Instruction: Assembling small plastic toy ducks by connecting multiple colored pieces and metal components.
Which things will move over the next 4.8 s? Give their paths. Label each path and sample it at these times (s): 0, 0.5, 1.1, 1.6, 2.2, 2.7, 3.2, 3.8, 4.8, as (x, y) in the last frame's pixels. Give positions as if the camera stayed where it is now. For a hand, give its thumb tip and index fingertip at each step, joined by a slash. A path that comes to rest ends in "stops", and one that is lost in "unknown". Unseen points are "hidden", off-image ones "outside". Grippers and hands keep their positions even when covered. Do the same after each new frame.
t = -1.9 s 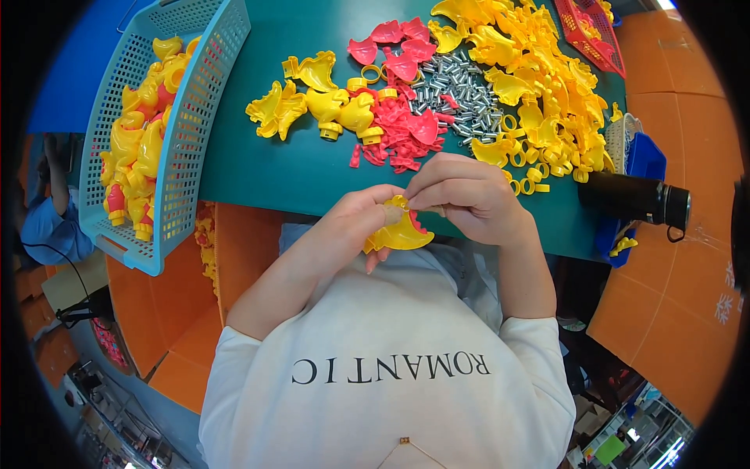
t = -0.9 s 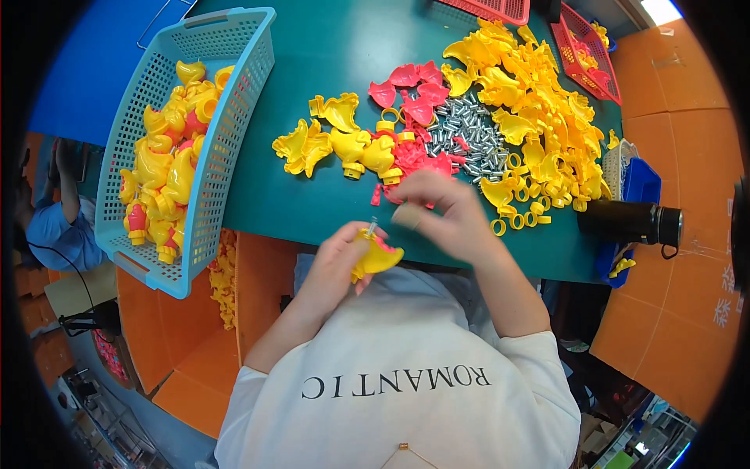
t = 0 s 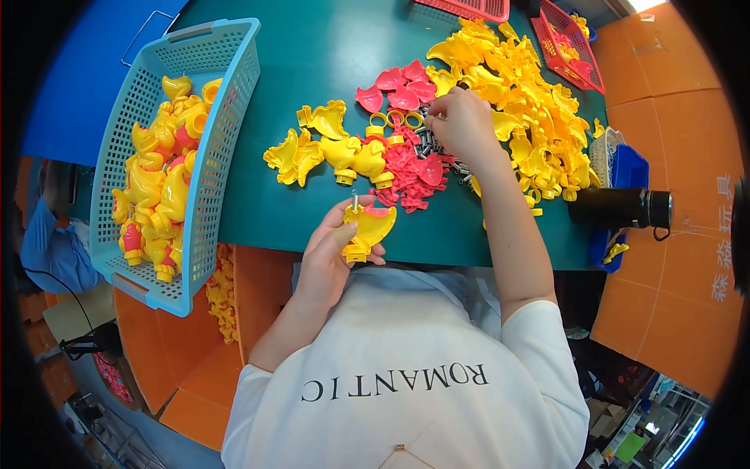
yellow toy shell half with red ridge: (368, 231) (380, 226) (382, 218) (435, 209) (454, 219) (455, 229) (439, 224) (447, 233) (444, 227)
small metal pin: (355, 203) (369, 197) (366, 191) (422, 184) (448, 192) (454, 200) (424, 210) stops
red oval belly piece: (404, 98) (404, 98) (407, 98) (470, 234) (467, 217) (456, 225) (423, 235) stops
yellow toy shell half: (493, 188) (493, 188) (493, 188) (493, 188) (493, 188) (493, 188) (493, 188) (501, 182) (456, 235)
left hand: (353, 226)/(368, 200) (361, 216)/(381, 195) (348, 205)/(375, 185) (417, 206)/(425, 176) (435, 207)/(448, 185) (440, 215)/(451, 193) (430, 230)/(428, 200) (428, 231)/(435, 215) (423, 227)/(432, 212)
right hand: (433, 119)/(435, 115) (414, 132)/(413, 121) (412, 103)/(412, 96) (480, 242)/(480, 230) (477, 238)/(477, 209) (468, 246)/(472, 221) (458, 251)/(460, 221) (510, 196)/(514, 184) (479, 238)/(477, 240)

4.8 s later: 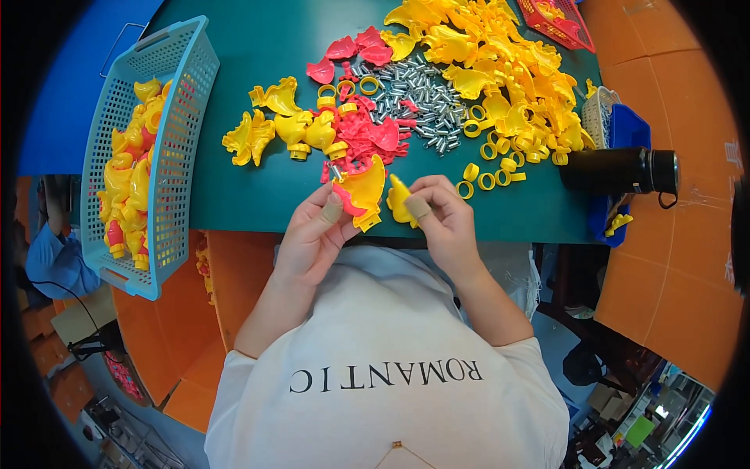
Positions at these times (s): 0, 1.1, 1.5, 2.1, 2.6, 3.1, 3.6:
yellow toy shell half with red ridge: (366, 191) (399, 187) (398, 187) (398, 207) (386, 177) (362, 179) (353, 199)
small metal pin: (336, 174) (375, 160) (381, 156) (406, 168) (364, 144) (348, 157) (342, 164)
red oval belly piece: (347, 200) (387, 196) (393, 190) (410, 207) (370, 182) (356, 190) (350, 193)
yellow toy shell half: (402, 202) (436, 186) (428, 189) (428, 203) (462, 166) (411, 158) (411, 158)
left hand: (334, 192)/(355, 175) (380, 191)/(383, 166) (384, 190)/(384, 164) (388, 204)/(396, 166) (347, 176)/(374, 157) (330, 187)/(349, 164) (324, 191)/(343, 169)
right hand: (414, 202)/(413, 204) (425, 244)/(434, 153) (417, 246)/(424, 159) (409, 254)/(427, 183) (438, 206)/(471, 147) (358, 211)/(361, 180) (354, 201)/(354, 185)

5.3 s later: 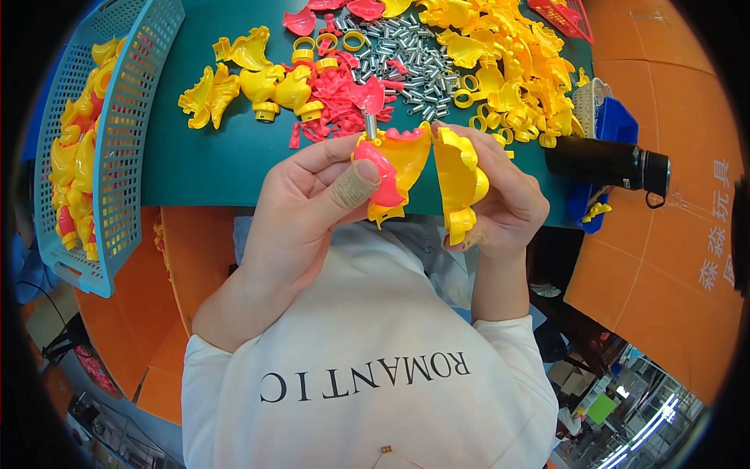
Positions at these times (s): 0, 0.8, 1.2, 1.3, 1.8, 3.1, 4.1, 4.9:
yellow toy shell half with red ridge: (401, 168) (359, 191) (358, 200) (357, 207) (383, 219) (371, 252) (443, 194) (500, 161)
small metal pin: (370, 127) (365, 136) (375, 137) (383, 148) (419, 182) (407, 227) (485, 200) (530, 152)
red oval belly piece: (377, 175) (370, 182) (374, 193) (376, 207) (399, 236) (378, 279) (451, 196) (501, 154)
yellow toy shell half: (459, 182) (402, 183) (403, 192) (404, 203) (423, 228) (406, 256) (447, 181) (502, 152)
yellow plastic ring: hidden hidden hidden hidden hidden (442, 170) (442, 170) (409, 166)
left hand: (368, 164)/(378, 140) (362, 183)/(366, 146) (353, 200)/(362, 144) (349, 210)/(361, 147) (379, 251)/(389, 176) (363, 300)/(372, 215) (414, 221)/(425, 172) (444, 164)/(450, 139)
right hand: (438, 252)/(459, 140) (391, 236)/(399, 155) (378, 246)/(392, 162) (377, 257)/(396, 170) (420, 280)/(432, 203) (397, 309)/(414, 240) (427, 251)/(444, 158) (514, 169)/(502, 138)

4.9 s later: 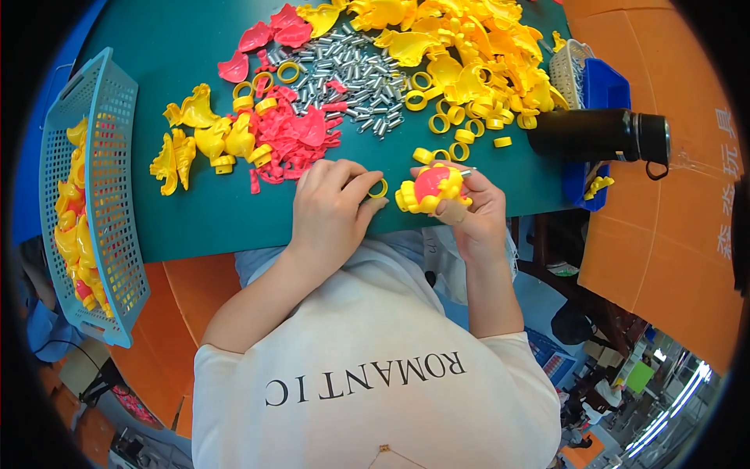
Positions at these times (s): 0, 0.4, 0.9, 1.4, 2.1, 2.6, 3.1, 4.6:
yellow toy shell half with red ridge: (431, 191) (370, 198) (349, 226) (391, 212) (392, 204) (281, 274) hidden hidden
small metal pin: (466, 172) (392, 184) hidden hidden hidden hidden hidden hidden
red oval belly piece: (431, 183) (363, 190) hidden hidden hidden (254, 288) hidden hidden
yellow toy shell half: (436, 178) (371, 191) (353, 224) (396, 207) (397, 198) (287, 263) hidden hidden
yellow toy shell half: (164, 163) (164, 163) (164, 163) (164, 163) (164, 163) (164, 163) (164, 163) (228, 246)
left hand: (378, 202)/(377, 177) (342, 222)/(341, 190) (333, 233)/(340, 206) (382, 229)/(389, 201) (376, 218)/(379, 199) (293, 279)/(252, 271) (98, 238)/(67, 225) (187, 285)/(183, 251)
right hand: (442, 201)/(436, 160) (362, 219)/(375, 176) (352, 232)/(348, 189) (395, 225)/(398, 196) (385, 222)/(388, 194) (325, 301)/(331, 219) (192, 237)/(172, 206) (222, 236)/(216, 226)

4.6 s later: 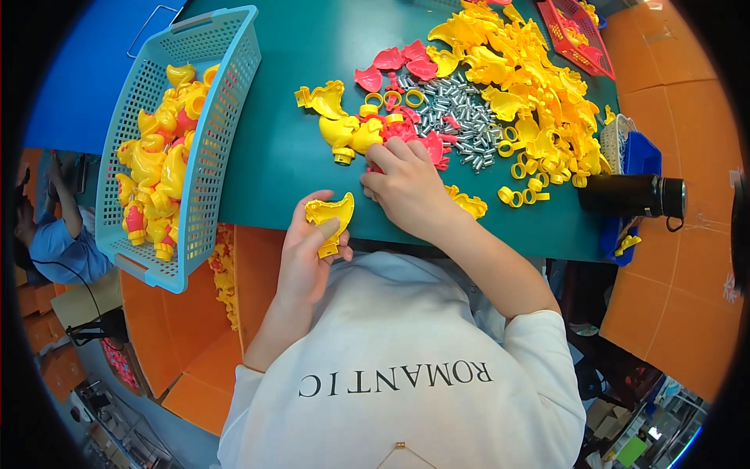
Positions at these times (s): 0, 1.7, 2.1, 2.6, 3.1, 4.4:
yellow toy shell half: (330, 220) (402, 211) (399, 220) (406, 225) (432, 225) (385, 208)
yellow toy shell half: (468, 204) (468, 204) (468, 204) (468, 204) (468, 204) (470, 176)
small red ridge piece: hidden (411, 188) (420, 201) (428, 201) (449, 210) (402, 181)
small metal pin: hidden hidden hidden hidden (438, 191) (381, 174)
left hand: (334, 220)/(330, 194) (407, 200)/(412, 180) (411, 198)/(405, 191) (410, 191)/(416, 186) (437, 199)/(443, 193) (379, 198)/(391, 174)
right hand: (374, 193)/(372, 183) (422, 198)/(418, 188) (426, 213)/(423, 201) (475, 157)/(474, 150) (452, 190)/(451, 185) (482, 165)/(481, 150)

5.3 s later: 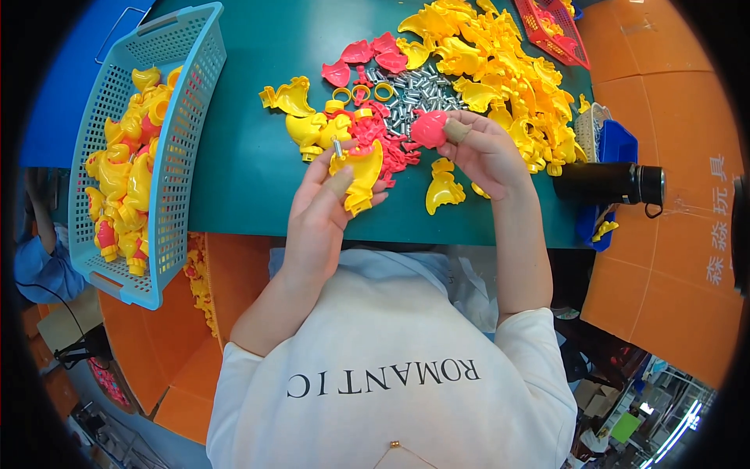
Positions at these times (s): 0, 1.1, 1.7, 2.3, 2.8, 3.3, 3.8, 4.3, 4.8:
yellow toy shell half: (359, 176) (390, 193) (401, 188) (408, 194) (352, 192) (343, 207) (394, 197) (397, 201) (383, 214)
small red ridge piece: (362, 150) (399, 161) (403, 174) (414, 169) (351, 166) (341, 180) (394, 172) (399, 176) hidden
small metal pin: (339, 149) (386, 161) (383, 173) (390, 163) (327, 163) (315, 178) (370, 169) (382, 172) (384, 177)
red oval belly piece: (429, 129) (400, 185) (379, 205) (372, 199) (318, 199) (317, 209) (380, 203) (399, 202) (400, 206)
yellow toy shell half: (475, 94) (475, 94) (475, 94) (499, 90) (388, 199) (383, 201) (442, 193) (438, 202) (422, 208)
left hand: (351, 169)/(353, 145) (359, 174)/(386, 157) (385, 191)/(389, 163) (376, 180)/(399, 180) (315, 188)/(343, 175) (307, 201)/(334, 191) (370, 196)/(380, 180) (384, 199)/(390, 181) (386, 211)/(386, 185)
right hand: (448, 126)/(432, 123) (403, 206)/(405, 175) (422, 210)/(423, 182) (519, 101)/(516, 88) (403, 201)/(395, 177) (403, 227)/(389, 187) (432, 252)/(437, 164) (413, 251)/(425, 178) (400, 254)/(404, 192)

